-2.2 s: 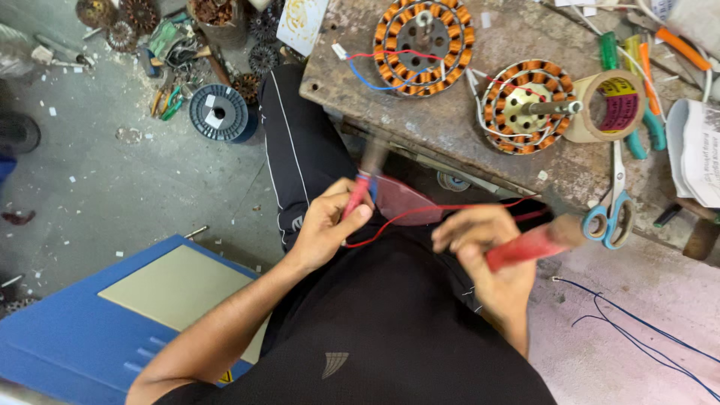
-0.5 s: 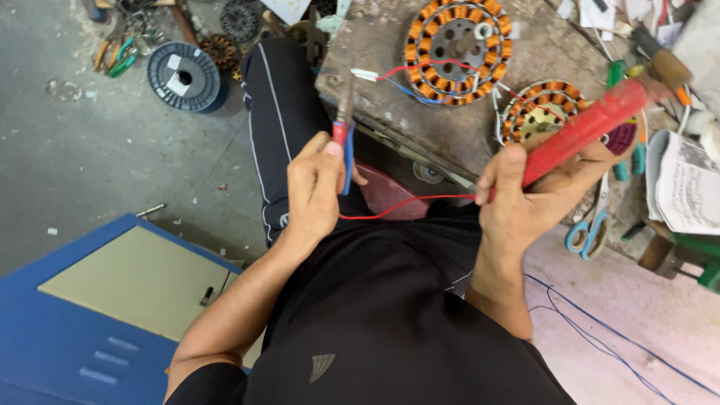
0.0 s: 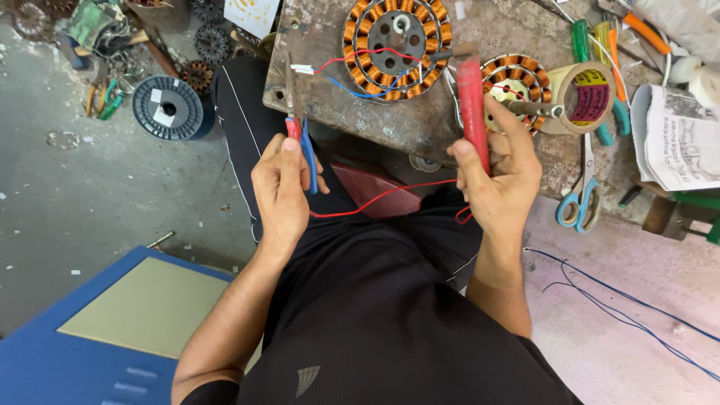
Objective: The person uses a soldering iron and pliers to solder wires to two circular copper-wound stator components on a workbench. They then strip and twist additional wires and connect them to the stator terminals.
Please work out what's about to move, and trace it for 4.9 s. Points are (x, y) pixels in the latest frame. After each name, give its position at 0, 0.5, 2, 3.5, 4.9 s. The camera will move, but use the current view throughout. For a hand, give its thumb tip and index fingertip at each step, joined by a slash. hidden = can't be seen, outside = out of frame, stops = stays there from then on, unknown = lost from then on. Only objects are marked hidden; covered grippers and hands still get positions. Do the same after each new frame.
red-handled soldering iron: (471, 107) (472, 111) (534, 135) (563, 165) (469, 139)
right hand: (458, 141)/(489, 100) (460, 150)/(491, 107) (497, 167)/(550, 137) (510, 190)/(580, 177) (451, 170)/(489, 144)

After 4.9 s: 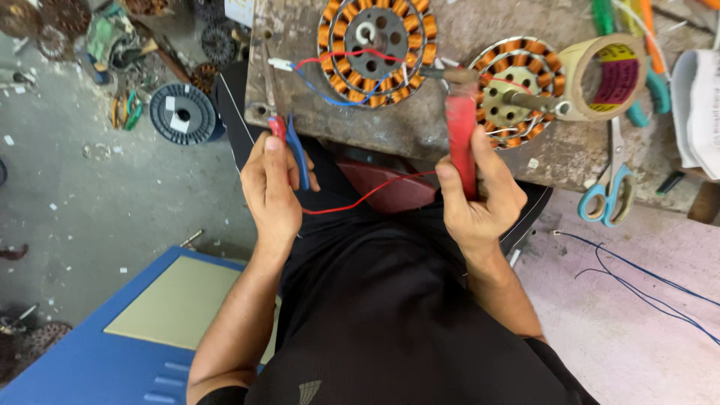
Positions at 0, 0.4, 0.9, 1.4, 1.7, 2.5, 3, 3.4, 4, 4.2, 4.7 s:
red-handled soldering iron: (461, 126) (442, 124) (436, 124) (437, 125) (465, 141) (438, 123) (498, 170) (456, 138) (444, 142) stops
left hand: (267, 141)/(293, 183) (269, 139)/(296, 173) (270, 139)/(300, 158) (269, 138)/(297, 174) (273, 141)/(302, 164) (269, 141)/(298, 170) (271, 140)/(300, 166) (273, 137)/(297, 180) (273, 141)/(297, 176) stops
right hand: (445, 161)/(482, 131) (428, 159)/(460, 126) (422, 156)/(452, 124) (425, 159)/(455, 127) (442, 165)/(478, 142) (423, 155)/(451, 123) (460, 181)/(514, 153) (436, 166)/(472, 141) (430, 172)/(461, 144) stops

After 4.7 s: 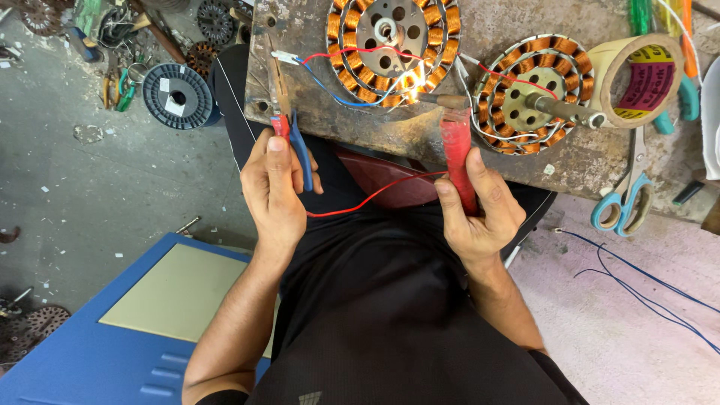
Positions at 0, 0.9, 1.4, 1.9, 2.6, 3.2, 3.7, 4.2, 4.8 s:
red and blue handled pliers: (283, 121) (283, 122) (282, 121) (283, 122) (281, 121) (281, 121) (270, 125) (371, 218) (402, 195)
red-handled soldering iron: (457, 146) (456, 147) (455, 147) (456, 147) (455, 146) (456, 146) (500, 181) (577, 259) (520, 216)
left hand: (270, 141)/(298, 176) (271, 142)/(300, 171) (267, 141)/(301, 169) (269, 140)/(298, 173) (267, 140)/(295, 176) (268, 141)/(297, 177) (254, 145)/(289, 178) (381, 252)/(370, 258) (399, 218)/(402, 240)
right hand: (440, 177)/(476, 149) (441, 179)/(476, 150) (439, 177)/(475, 150) (438, 178)/(474, 150) (437, 177)/(473, 148) (438, 178)/(474, 150) (463, 206)/(522, 189) (531, 267)/(606, 261) (483, 210)/(514, 177)

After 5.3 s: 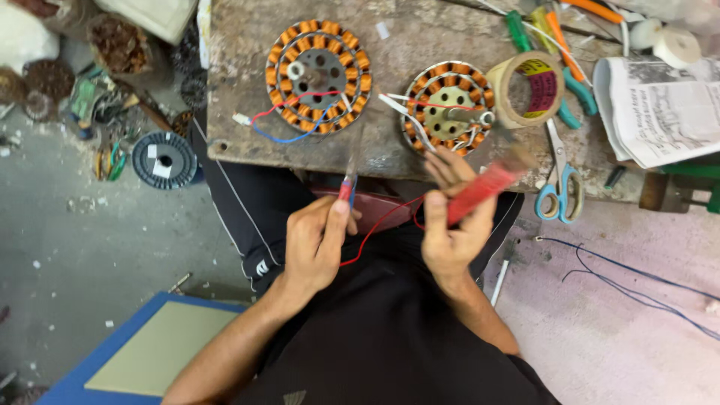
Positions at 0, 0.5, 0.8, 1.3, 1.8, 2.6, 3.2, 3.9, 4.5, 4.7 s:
red and blue handled pliers: (348, 186) (342, 168) (345, 168) (351, 167) stops
red-handled soldering iron: (487, 186) (490, 189) (491, 190) (491, 191) (546, 183) (567, 181) (494, 96) (534, 160) (501, 175) (501, 174)
left hand: (341, 201)/(349, 227) (337, 186)/(341, 217) (341, 183)/(344, 213) (349, 181)/(334, 212) (347, 178)/(343, 214) (355, 182)/(348, 221) (350, 185)/(337, 220) (352, 181)/(342, 216) stops
right hand: (433, 192)/(452, 175) (439, 195)/(452, 190) (438, 196)/(450, 194) (440, 197)/(450, 192) (504, 204)/(548, 194) (501, 185)/(524, 182) (478, 136)/(504, 125) (516, 191)/(553, 158) (493, 206)/(517, 173) (494, 204)/(517, 173)

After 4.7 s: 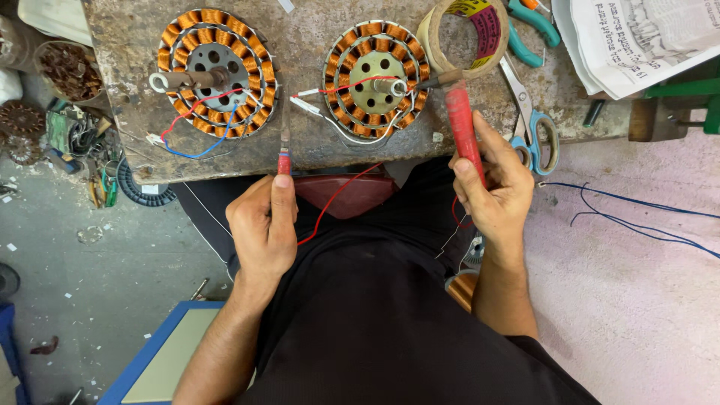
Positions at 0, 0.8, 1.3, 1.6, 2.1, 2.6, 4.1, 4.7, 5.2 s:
red-handled soldering iron: (461, 124) (461, 126) (471, 126) (461, 128) (505, 126) (467, 124) (445, 146) stops
right hand: (460, 161)/(481, 118) (459, 164)/(479, 121) (466, 162)/(488, 120) (456, 164)/(478, 123) (483, 164)/(516, 124) (459, 159)/(486, 123) (441, 172)/(461, 139) stops

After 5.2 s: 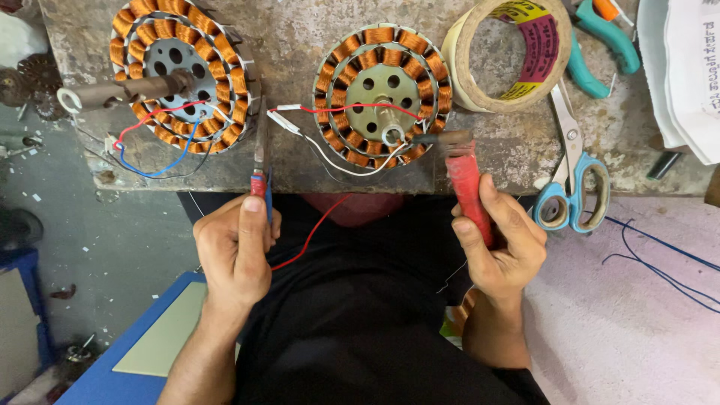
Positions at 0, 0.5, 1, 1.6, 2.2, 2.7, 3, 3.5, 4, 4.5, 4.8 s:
red-handled soldering iron: (465, 181) (465, 182) (483, 195) (463, 195) (474, 195) (460, 196) (461, 196) (462, 197) (460, 197) (469, 194) (463, 189)
right hand: (456, 217)/(487, 180) (456, 216)/(487, 180) (469, 229)/(503, 193) (455, 231)/(482, 195) (462, 231)/(494, 194) (454, 231)/(483, 193) (453, 232)/(482, 194) (455, 231)/(482, 194) (455, 231)/(482, 195) (457, 228)/(487, 190) (454, 225)/(486, 187)

